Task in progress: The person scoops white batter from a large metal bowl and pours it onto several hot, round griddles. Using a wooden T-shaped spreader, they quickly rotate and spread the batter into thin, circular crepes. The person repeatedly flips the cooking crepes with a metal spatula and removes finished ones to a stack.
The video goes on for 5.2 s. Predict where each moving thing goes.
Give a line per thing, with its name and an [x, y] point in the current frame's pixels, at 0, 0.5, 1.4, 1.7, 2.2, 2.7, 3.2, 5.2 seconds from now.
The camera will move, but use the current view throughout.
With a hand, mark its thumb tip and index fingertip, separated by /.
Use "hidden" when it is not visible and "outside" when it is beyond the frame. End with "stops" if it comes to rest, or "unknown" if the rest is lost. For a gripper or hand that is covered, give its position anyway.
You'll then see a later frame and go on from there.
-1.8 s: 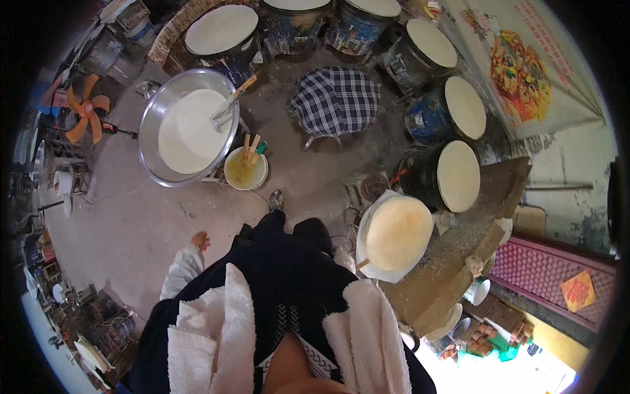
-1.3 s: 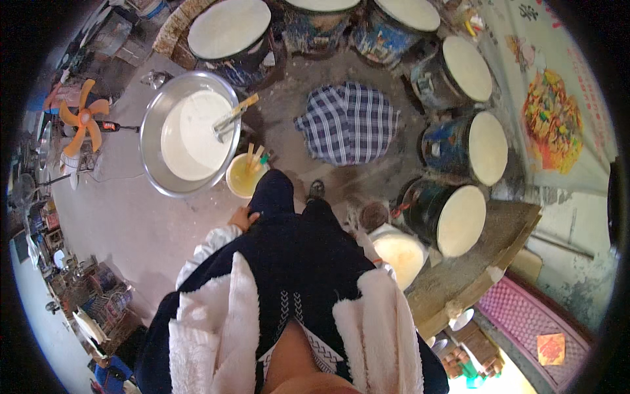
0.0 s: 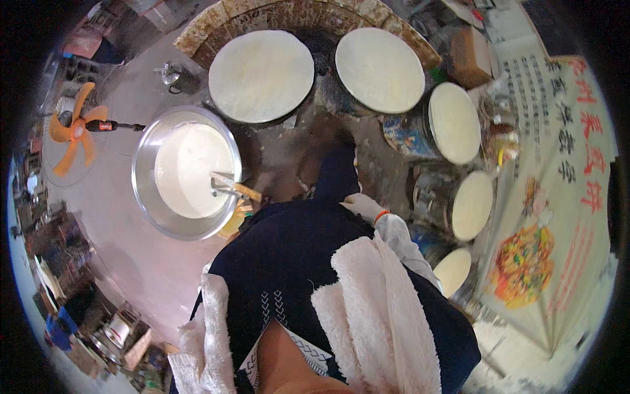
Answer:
thin round crepe: [397, 323] [397, 323] [397, 323] [397, 323] [397, 323] [397, 323] [393, 321] [303, 332]
left hand: [249, 246]/[246, 242] [299, 243]/[290, 238] [325, 186]/[320, 179] [355, 199]/[355, 189] [370, 204]/[373, 197] [376, 212]/[378, 206] stops
right hand: [339, 206]/[347, 209] [384, 208]/[384, 213] [373, 223]/[375, 231] [377, 239]/[375, 248] [385, 270]/[382, 267] [380, 310]/[378, 312] [384, 311]/[388, 316] [325, 307]/[326, 305]

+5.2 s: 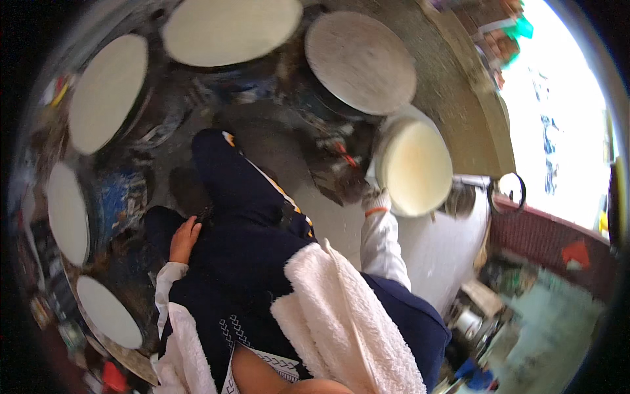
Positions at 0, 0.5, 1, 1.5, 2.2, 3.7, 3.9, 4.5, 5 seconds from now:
metal ladle: [273, 350] [273, 350] [273, 350] [294, 344] [296, 362] [276, 372] [280, 393] [300, 392] outside
long wooden spreader stick: [258, 355] [258, 355] [258, 355] [260, 361] [247, 372] [262, 384] outside [271, 385] outside
left hand: [200, 227]/[197, 219] [240, 327]/[238, 318] [276, 346]/[269, 334] [302, 337]/[303, 333] [310, 358]/[312, 357] [280, 366]/[274, 364] [283, 391]/[276, 386] outside/[299, 392] outside
right hand: [379, 187]/[374, 190] [157, 247]/[162, 247] [219, 353]/[222, 347] [252, 360]/[257, 356] [228, 364]/[231, 363] [263, 387]/[265, 387] outside [253, 369]/[256, 377] [221, 388]/[215, 391]

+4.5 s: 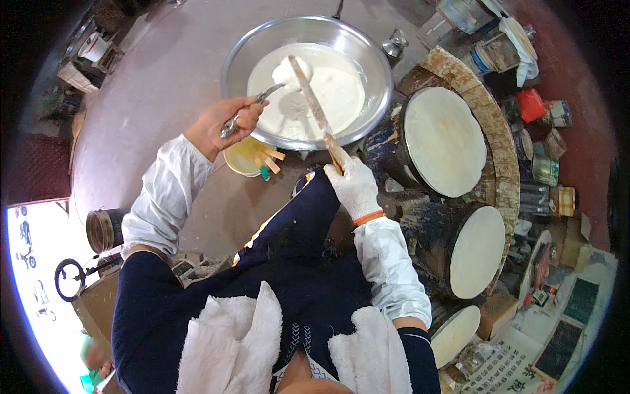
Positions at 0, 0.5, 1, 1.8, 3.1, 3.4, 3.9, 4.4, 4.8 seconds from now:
metal ladle: [268, 94] [280, 48] [366, 96] outside outside outside [335, 382] [334, 362] [332, 361]
long wooden spreader stick: [317, 110] [419, 119] [427, 207] outside [196, 379] [194, 380] [185, 365] [187, 376] [207, 389]
left hand: [251, 98]/[268, 103] [250, 73]/[278, 73] [340, 118]/[347, 119] outside outside outside [335, 361]/[337, 357] [335, 342]/[332, 338] [334, 342]/[331, 338]
right hand: [333, 168]/[335, 141] [396, 191]/[411, 171] [402, 249]/[415, 234] [277, 393]/[274, 393] [209, 372]/[202, 370] [207, 379]/[202, 377] [198, 358]/[190, 358] [198, 374]/[194, 371] [215, 385]/[210, 383]

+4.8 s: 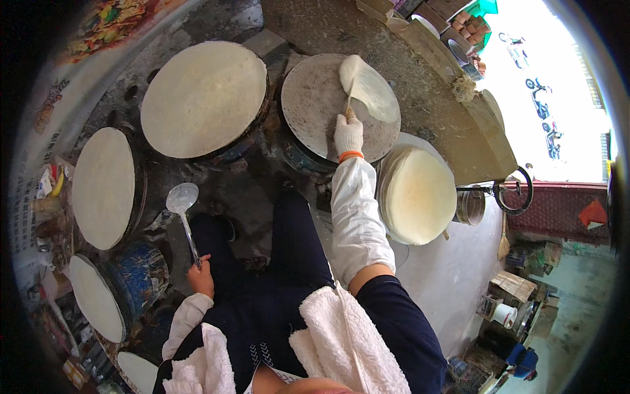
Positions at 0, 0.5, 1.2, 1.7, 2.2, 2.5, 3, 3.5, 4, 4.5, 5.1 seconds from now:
metal ladle: [187, 225] [186, 225] [186, 228] [188, 230] [188, 232] [188, 233] [182, 238] [180, 235] [183, 230] [196, 217] [196, 220]
long wooden spreader stick: [351, 95] [363, 92] [331, 87] [331, 77] [350, 114] [333, 131] [320, 141] [311, 143] [310, 152] [327, 169] [372, 164]
right hand: [342, 118]/[347, 111] [365, 121]/[366, 113] [355, 122]/[355, 110] [357, 109]/[357, 98] [363, 154]/[363, 144] [338, 174]/[340, 159] [290, 172]/[295, 164] [300, 164]/[299, 161] [302, 190]/[304, 182] [331, 213]/[337, 196] [373, 203]/[375, 191]

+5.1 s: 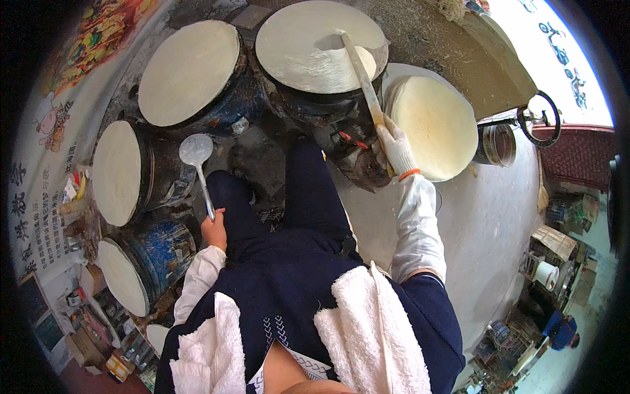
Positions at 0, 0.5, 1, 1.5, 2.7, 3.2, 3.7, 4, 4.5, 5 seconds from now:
metal ladle: [202, 178] [205, 173] [211, 157] [242, 139] [269, 58] [254, 62] [213, 119] [183, 208] [175, 296] [182, 333]
long wooden spreader stick: [366, 92] [371, 61] [384, 48] [383, 61] [346, 68] [349, 77] [356, 91] [261, 91] [150, 209] [128, 299]
left hand: [219, 209]/[223, 210] [221, 207]/[223, 209] [225, 199]/[229, 197] [229, 183]/[242, 177] [271, 68]/[277, 66] [249, 69]/[269, 66] [203, 126]/[227, 121] [180, 224]/[196, 212] [178, 306]/[180, 293] [190, 341]/[187, 329]
right hand: [375, 132]/[377, 121] [376, 109]/[384, 94] [376, 73]/[380, 67] [378, 99]/[385, 87] [364, 107]/[366, 91] [344, 92]/[349, 77] [350, 123]/[356, 105] [287, 146]/[285, 125] [186, 217]/[180, 208] [147, 279]/[140, 274]

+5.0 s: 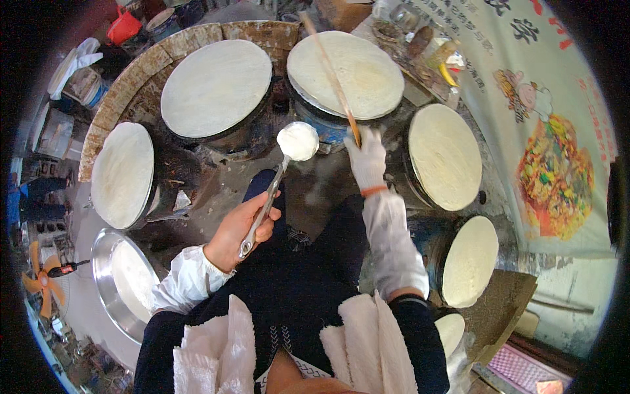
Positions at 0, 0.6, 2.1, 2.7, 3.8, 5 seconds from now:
metal ladle: [276, 183] [266, 151] [398, 224] [367, 201] [362, 62] [248, 174]
long wooden spreader stick: [335, 84] [403, 46] outside [462, 264] [396, 99] [376, 80]
thin round crepe: [345, 75] [367, 44] [357, 391] stops
left hand: [261, 193]/[279, 195] [252, 163]/[267, 164] [384, 214]/[387, 223] [343, 198]/[355, 202] [333, 82]/[344, 65] [240, 214]/[240, 214]
right hand: [347, 141]/[355, 132] [399, 58]/[406, 62] [312, 391]/[310, 387] [417, 286]/[435, 284] [381, 124]/[386, 116] [364, 105]/[371, 96]

